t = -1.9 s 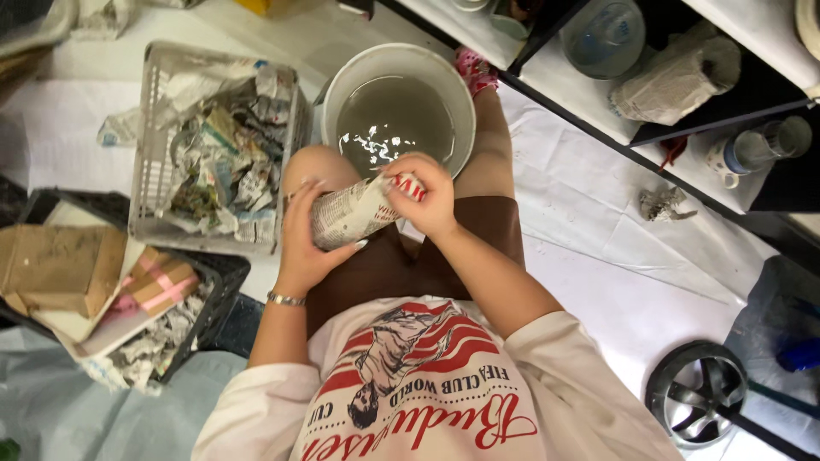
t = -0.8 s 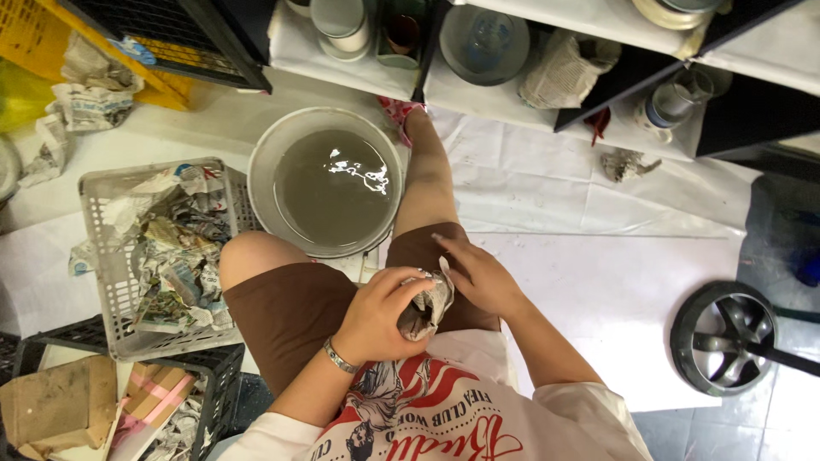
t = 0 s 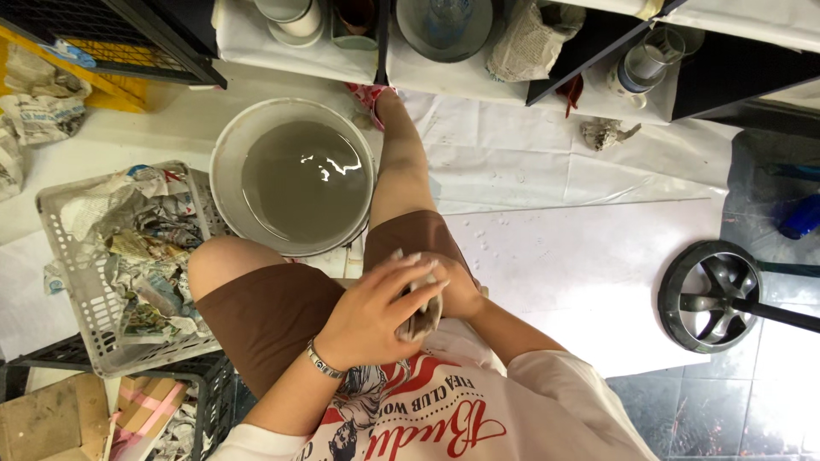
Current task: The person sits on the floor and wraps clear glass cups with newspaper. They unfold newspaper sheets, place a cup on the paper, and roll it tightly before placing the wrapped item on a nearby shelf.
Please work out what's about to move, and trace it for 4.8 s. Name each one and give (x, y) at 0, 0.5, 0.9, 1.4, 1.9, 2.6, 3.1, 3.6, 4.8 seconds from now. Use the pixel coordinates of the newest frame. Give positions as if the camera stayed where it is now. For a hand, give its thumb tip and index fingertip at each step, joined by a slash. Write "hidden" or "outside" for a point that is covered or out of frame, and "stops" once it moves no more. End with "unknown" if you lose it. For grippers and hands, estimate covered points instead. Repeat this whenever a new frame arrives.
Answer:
newspaper-wrapped cup: (420, 305) (459, 264) (391, 324) (349, 306) (306, 328) (297, 318) (335, 344) (299, 432) (275, 425)
dark red cloth: (570, 92) (570, 92) (570, 92) (570, 92) (588, 115) (584, 120) (418, 226) (125, 350) (232, 341)
left hand: (423, 324)/(439, 285) (431, 313)/(391, 231) (404, 313)/(382, 252) (391, 314)/(380, 275) (340, 328)/(321, 295) (344, 324)/(325, 298) (360, 364)/(331, 322) (281, 401)/(265, 384) (270, 406)/(242, 392)
right hand: (410, 295)/(407, 263) (423, 262)/(426, 222) (382, 305)/(386, 267) (382, 323)/(366, 262) (575, 113)/(595, 103) (577, 137)/(580, 138) (456, 193)/(453, 200) (133, 360)/(126, 347) (235, 351)/(240, 342)

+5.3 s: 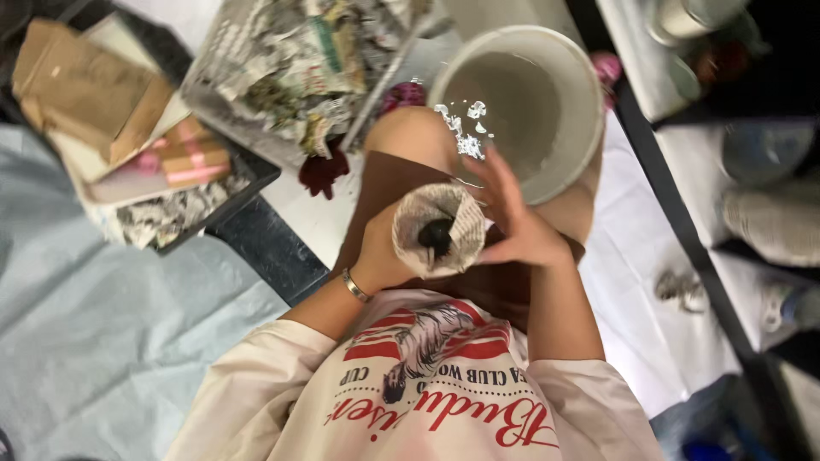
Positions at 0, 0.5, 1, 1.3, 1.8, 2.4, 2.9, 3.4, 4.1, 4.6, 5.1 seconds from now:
newspaper-wrapped cup: (438, 230) (546, 297) (573, 303) (596, 317) (703, 309) hidden hidden hidden hidden hidden hidden
left hand: (450, 260)/(438, 206) (543, 307)/(567, 265) (582, 322)/(613, 287) (602, 337)/(645, 309) (563, 301)/(573, 280) (568, 297)/(572, 292) (567, 294)/(571, 290) (569, 294)/(574, 291) (579, 294)/(577, 283) (398, 164)/(392, 158) (387, 141)/(397, 137)
right hand: (475, 261)/(485, 155) (540, 304)/(603, 247) (536, 298)/(558, 289) (553, 312)/(588, 298) (674, 286)/(686, 292) (689, 230)/(695, 238) (696, 212)/(708, 218) (675, 232)/(693, 236) (579, 296)/(591, 288) (580, 257)/(581, 247) (589, 255)/(587, 245)

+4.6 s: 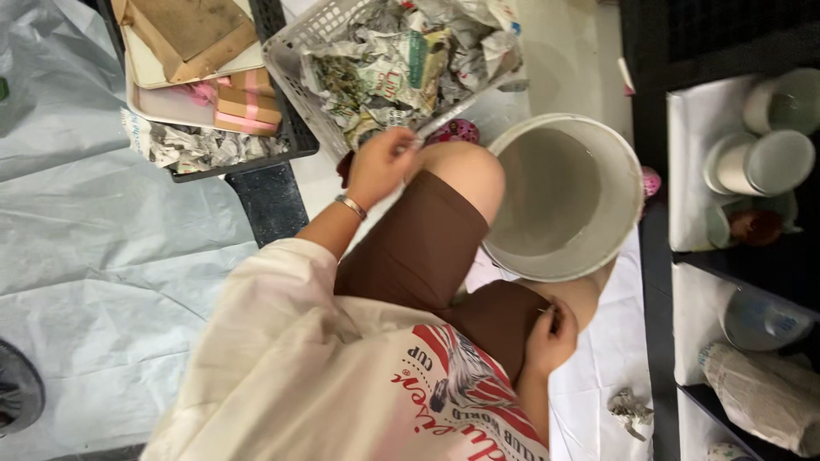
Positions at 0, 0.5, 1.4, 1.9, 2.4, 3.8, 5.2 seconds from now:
crumpled newspaper with green and yellow patch: (413, 64) (413, 64) (363, 38) (372, 55) (368, 64) (351, 74) (485, 90)
left hand: (416, 146)/(412, 139) (419, 121)/(430, 121) (402, 107)/(400, 100) (407, 117)/(415, 82) (417, 109)/(409, 77) (393, 75)/(372, 45) (553, 331)/(578, 262)
right hand: (554, 307)/(560, 298) (564, 309)/(566, 298) (508, 270)/(512, 260) (496, 259)/(496, 246) (498, 258)/(496, 245) (518, 236)/(529, 219) (655, 382)/(657, 360)

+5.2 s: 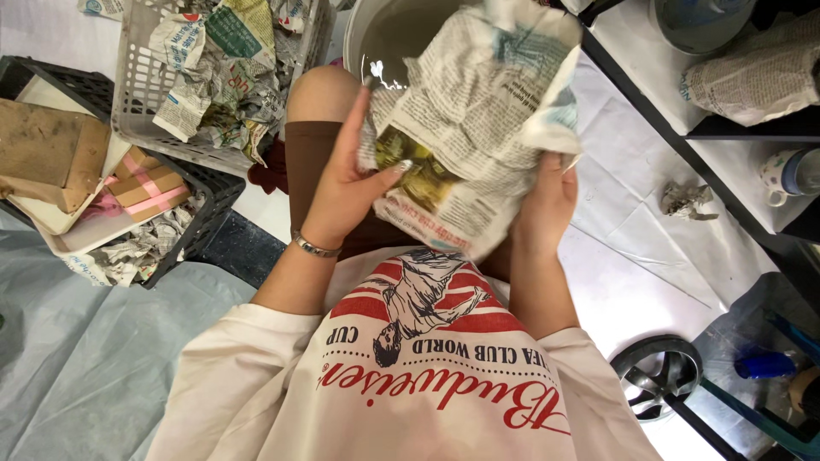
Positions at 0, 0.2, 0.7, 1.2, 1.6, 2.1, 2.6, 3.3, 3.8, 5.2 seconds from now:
newspaper sheet with blue band and yellow photo: (468, 128) (464, 119) (461, 155) (461, 184) (470, 158) (506, 177) (529, 152) (496, 131) (501, 119) (522, 133)
left hand: (399, 174)/(367, 93) (390, 170)/(350, 92) (377, 156)/(341, 83) (441, 126)/(436, 122) (385, 84)/(385, 105) (436, 204)/(445, 190) (458, 200)/(459, 194) (478, 205)/(478, 207) (483, 186)/(487, 197) (489, 207)/(482, 203)
right hand: (551, 153)/(545, 133) (561, 140)/(554, 119) (551, 150)/(539, 147) (537, 147)/(550, 125) (578, 122)/(552, 112) (615, 127)/(594, 127) (610, 130)/(616, 129) (497, 228)/(495, 192) (536, 196)/(530, 181) (519, 216)/(512, 193)

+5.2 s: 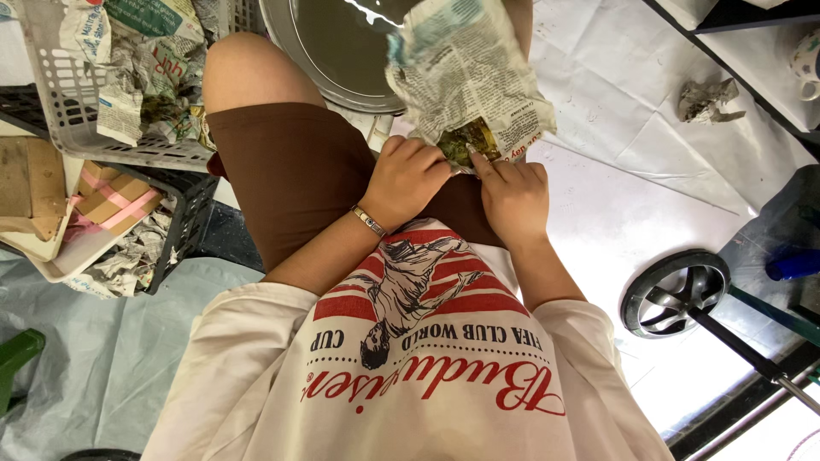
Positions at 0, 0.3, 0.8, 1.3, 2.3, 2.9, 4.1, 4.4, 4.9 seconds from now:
newspaper sheet with blue band and yellow photo: (471, 83) (481, 87) (475, 87) (481, 82) (469, 77) (477, 88) (432, 110) (467, 136) (458, 148)
torn newspaper strip: hidden hidden (433, 153) (393, 115) (91, 31) (135, 82) hidden hidden hidden
left hand: (450, 177)/(442, 174) (440, 170)/(428, 171) (426, 164)/(416, 166) (375, 121)/(369, 130) outside (147, 82)/(114, 94) (421, 150)/(428, 139) (432, 176)/(456, 147) (390, 162)/(395, 171)
right hand: (488, 177)/(474, 155) (490, 176)/(475, 156) (494, 175)/(477, 156) (502, 177)/(483, 157) (507, 178)/(489, 157) (502, 182)/(484, 160) (505, 144)/(503, 129) (479, 153)/(459, 90) (545, 137)/(567, 106)

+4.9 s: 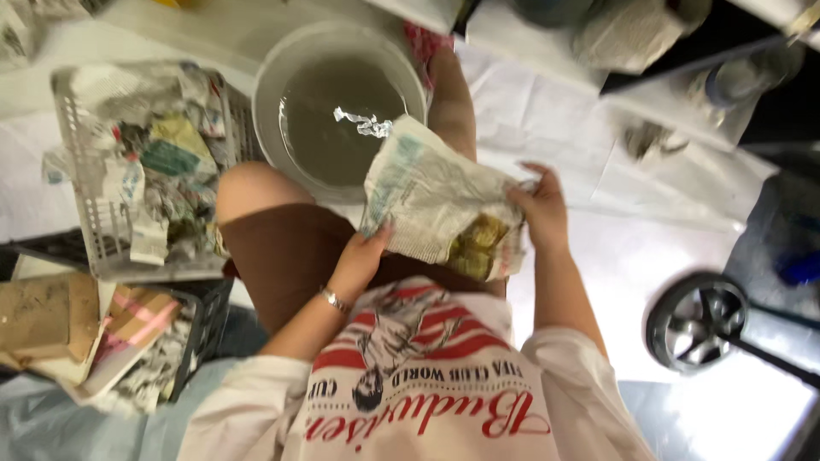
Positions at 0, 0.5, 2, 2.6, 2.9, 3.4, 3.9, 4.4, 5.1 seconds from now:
newspaper sheet with blue band and yellow photo: (442, 205) (457, 193) (439, 229) (437, 231) (439, 232) (432, 233) (441, 226) (441, 237) (455, 213)
left hand: (387, 225)/(394, 232) (411, 216)/(388, 180) (457, 274)/(476, 250) (461, 268)/(476, 253) (462, 275)/(478, 261) (462, 276)/(473, 265) (451, 288)/(472, 252) (460, 297)/(461, 229) (472, 267)/(498, 231)
right hand: (512, 185)/(525, 158) (523, 206)/(526, 191) outside outside outside outside (384, 41)/outside (472, 222)/(498, 178) (676, 110)/(708, 79)

